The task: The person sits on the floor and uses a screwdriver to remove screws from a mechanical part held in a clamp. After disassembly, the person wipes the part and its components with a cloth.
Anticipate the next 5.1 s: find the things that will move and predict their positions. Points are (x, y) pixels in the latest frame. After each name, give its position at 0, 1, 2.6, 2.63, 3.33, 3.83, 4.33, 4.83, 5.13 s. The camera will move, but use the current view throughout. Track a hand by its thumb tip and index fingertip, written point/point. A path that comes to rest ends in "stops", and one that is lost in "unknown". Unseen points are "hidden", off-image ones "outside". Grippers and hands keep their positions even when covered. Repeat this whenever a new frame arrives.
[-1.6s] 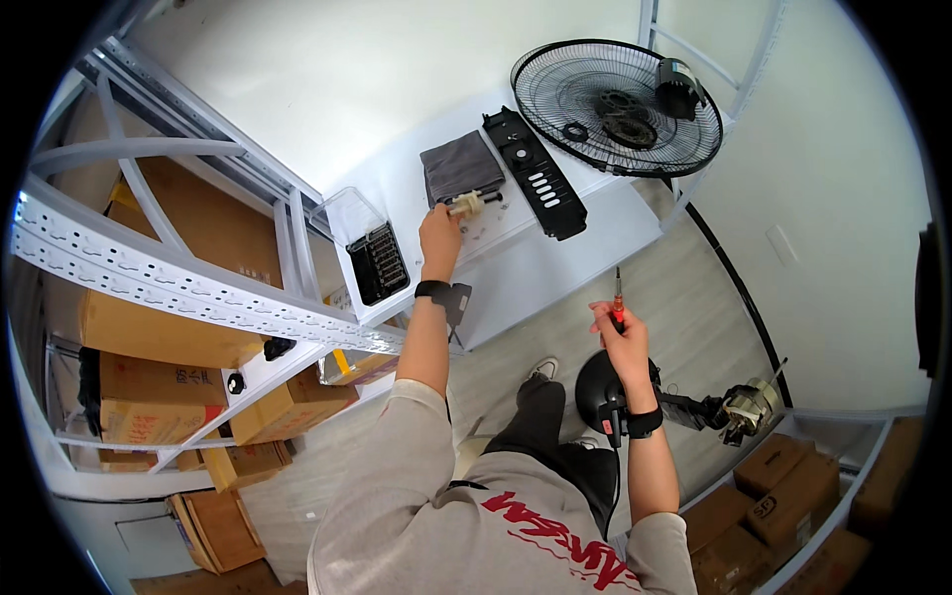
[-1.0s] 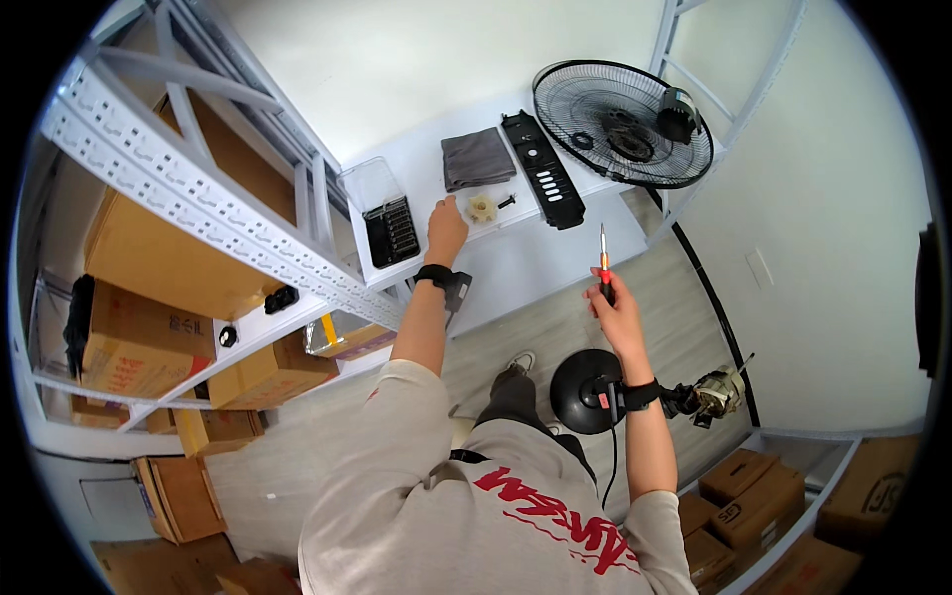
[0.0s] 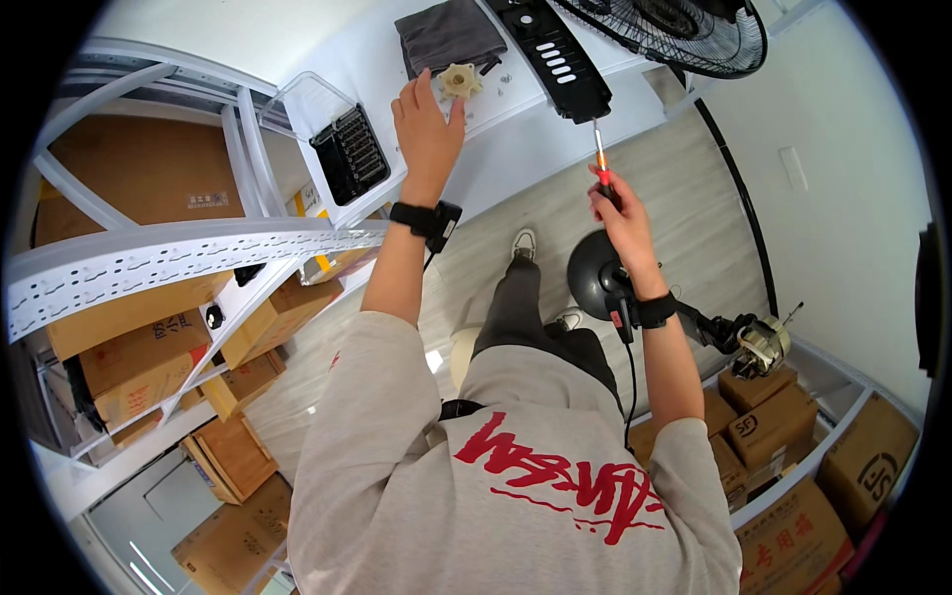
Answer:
red and black screwdriver: (602, 170) (554, 234) (525, 222) (525, 221) (570, 234) (521, 194) (513, 142) (514, 116) (520, 105)
left hand: (463, 100)/(432, 73) (536, 222)/(536, 228) (494, 221)/(495, 224) (495, 221)/(496, 224) (541, 188)/(544, 191) (459, 142)/(461, 142) (461, 131)/(463, 120) (467, 134)/(481, 117) (459, 131)/(469, 113)
right hand: (593, 193)/(591, 170) (553, 250)/(553, 247) (522, 228)/(520, 230) (523, 229)/(520, 231) (573, 252)/(575, 242) (539, 222)/(539, 205) (535, 174)/(538, 161) (537, 148)/(537, 133) (542, 139)/(542, 124)

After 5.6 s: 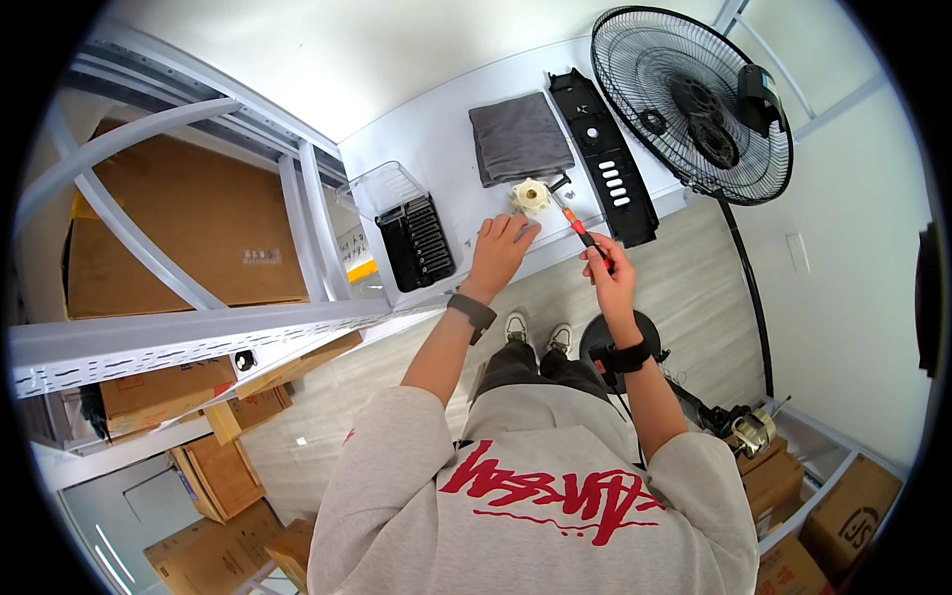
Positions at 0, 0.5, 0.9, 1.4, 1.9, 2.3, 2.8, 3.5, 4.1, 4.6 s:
red and black screwdriver: (577, 225) (555, 224) (483, 230) (461, 192) (445, 189) stops
cream plastic gearbox with black knob: (531, 195) (531, 195) (531, 195) (531, 195) (531, 195) (531, 189) (487, 190) (481, 196) stops
gray cloth: (521, 138) (521, 138) (521, 138) (521, 138) (521, 138) (521, 138) (521, 138) (517, 138) (513, 116) (556, 165)
left hand: (525, 240)/(536, 229) (507, 235)/(510, 224) (487, 236)/(474, 223) (453, 239)/(447, 224) (450, 235)/(443, 218) (485, 223)/(479, 204) (473, 225)/(467, 207) (463, 235)/(456, 216) (463, 237)/(457, 220) (457, 194)/(501, 170)
right hand: (589, 251)/(588, 235) (569, 249)/(569, 233) (501, 261)/(503, 243) (467, 224)/(480, 214) (471, 207)/(478, 194) (536, 205)/(537, 167) (489, 205)/(498, 178) (538, 147)/(564, 127) (519, 102)/(526, 104) (597, 151)/(597, 130)

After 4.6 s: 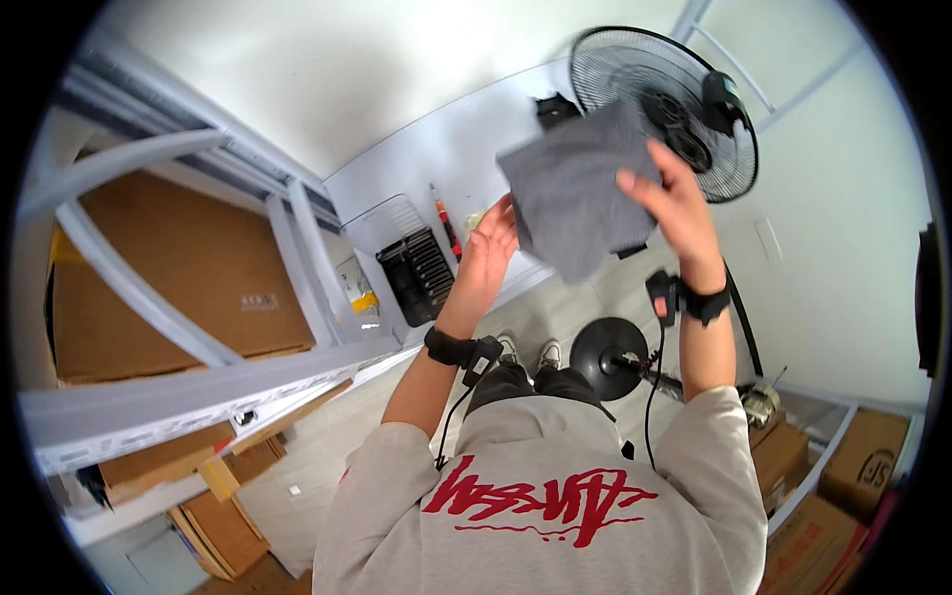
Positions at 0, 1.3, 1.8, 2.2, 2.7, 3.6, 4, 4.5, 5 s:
gray cloth: (580, 190) (713, 383) (722, 359) (698, 375) (714, 390) (675, 379) (682, 344) (694, 344) (713, 349)
left hand: (479, 223)/(513, 197) (720, 362)/(727, 352) (695, 338)/(701, 324) (692, 345)/(700, 315) (705, 355)/(699, 353) (684, 354)/(678, 361) (641, 279)/(640, 273) (646, 296)/(653, 273) (669, 284)/(668, 277)
right hand: (618, 175)/(612, 156) (730, 387)/(727, 379) (735, 380)/(736, 372) (726, 377)/(720, 371) (687, 387)/(703, 361) (701, 370)/(702, 355) (736, 376)/(734, 367) (741, 384)/(746, 370) (768, 379)/(767, 372)

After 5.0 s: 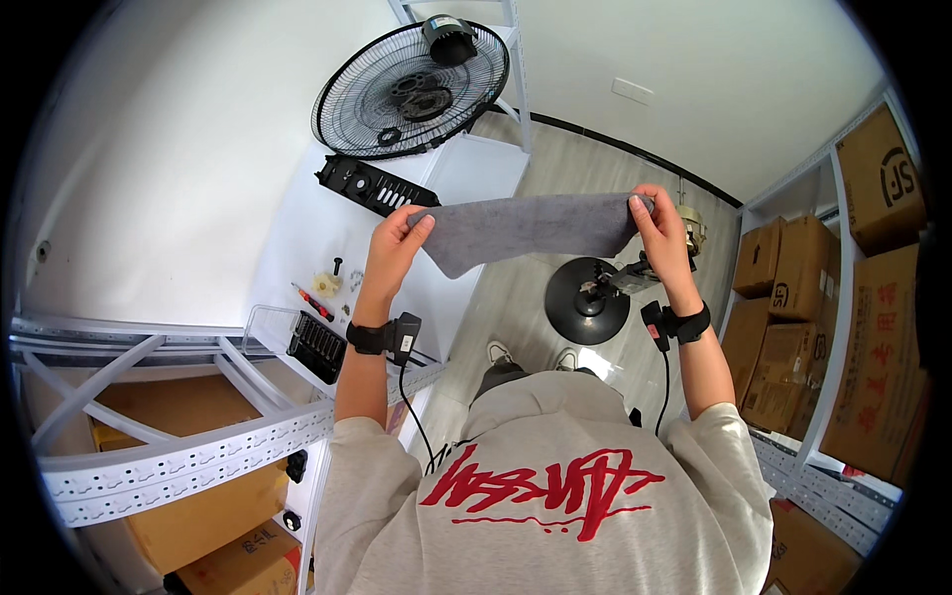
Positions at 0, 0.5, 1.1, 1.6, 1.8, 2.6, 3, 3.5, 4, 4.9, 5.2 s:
cream plastic gearbox with black knob: (327, 284) (327, 284) (327, 284) (327, 284) (327, 284) (327, 284) (327, 284) (327, 284) (330, 281) (443, 242) (515, 253)
gray cloth: (528, 229) (566, 261) (559, 291) (513, 265) (508, 256) (523, 258) (523, 268) (494, 290) (478, 274) (485, 234) (574, 219)
left hand: (430, 221)/(433, 215) (473, 296)/(493, 245) (533, 282)/(541, 283) (483, 244)/(501, 229) (477, 245)/(490, 220) (449, 268)/(465, 273) (444, 258)/(453, 267) (436, 287)/(453, 288) (346, 282)/(314, 270) (474, 269)/(444, 211) (523, 287)/(506, 221)
right hand: (632, 201)/(631, 196) (609, 215)/(601, 213) (590, 210)/(581, 207) (563, 245)/(546, 269) (556, 258)/(535, 271) (562, 256)/(549, 247) (591, 248)/(565, 231) (528, 275)/(513, 267) (494, 257)/(483, 249) (462, 292)/(460, 216) (562, 231)/(554, 206)

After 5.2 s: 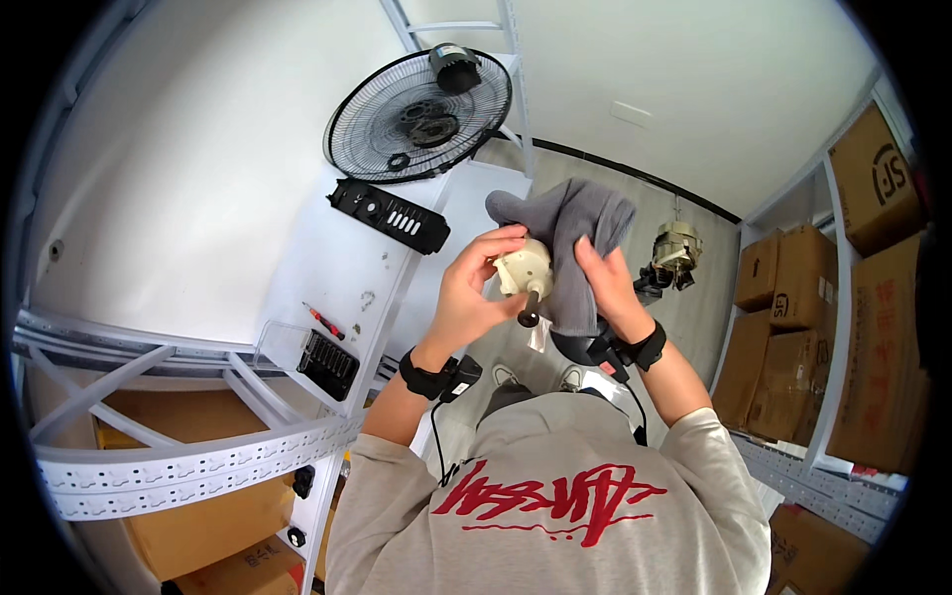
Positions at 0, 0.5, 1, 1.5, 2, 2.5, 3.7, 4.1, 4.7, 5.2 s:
cream plastic gearbox with black knob: (524, 269) (531, 272) (567, 281) (596, 292) (598, 283) (586, 287) (557, 276) (524, 287) (331, 269) (342, 266)
gray cloth: (577, 238) (566, 259) (598, 276) (613, 276) (633, 281) (607, 256) (574, 246) (531, 256) (541, 283) (550, 292)
left hand: (531, 302)/(515, 240) (531, 298)/(519, 241) (557, 307)/(560, 249) (578, 317)/(591, 266) (583, 312)/(597, 265) (567, 308)/(582, 267) (563, 299)/(559, 254) (537, 302)/(513, 251) (345, 271)/(318, 262) (349, 267)/(328, 266)
right hand: (567, 249)/(559, 226) (562, 255)/(548, 242) (612, 260)/(597, 240) (619, 266)/(598, 262) (643, 262)/(618, 254) (619, 250)/(582, 250) (569, 268)/(572, 239) (541, 272)/(535, 255) (554, 252)/(547, 249) (564, 265)/(559, 258)

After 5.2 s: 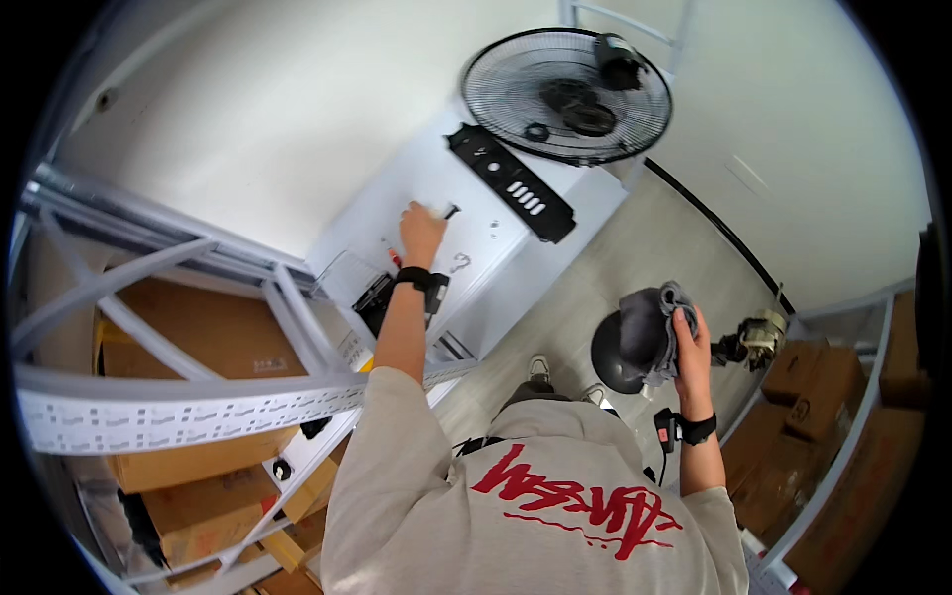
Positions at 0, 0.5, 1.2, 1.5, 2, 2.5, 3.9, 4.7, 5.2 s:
gray cloth: (654, 330) (821, 388) (783, 336) (766, 318) (769, 326) (761, 344) (744, 347) (740, 378) (742, 397)
left hand: (440, 220)/(417, 211) (662, 269)/(662, 240) (755, 306)/(744, 286) (753, 304)/(740, 287) (752, 311)/(742, 291) (756, 311)/(744, 293) (750, 305)/(737, 292) (716, 364)/(721, 346) (727, 375)/(729, 368)
right hand: (678, 312)/(672, 301) (833, 399)/(841, 388) (791, 340)/(787, 330) (768, 320)/(774, 313) (772, 328)/(775, 321) (775, 339)/(769, 328) (759, 347)/(757, 339) (758, 380)/(751, 364) (759, 396)/(754, 383)

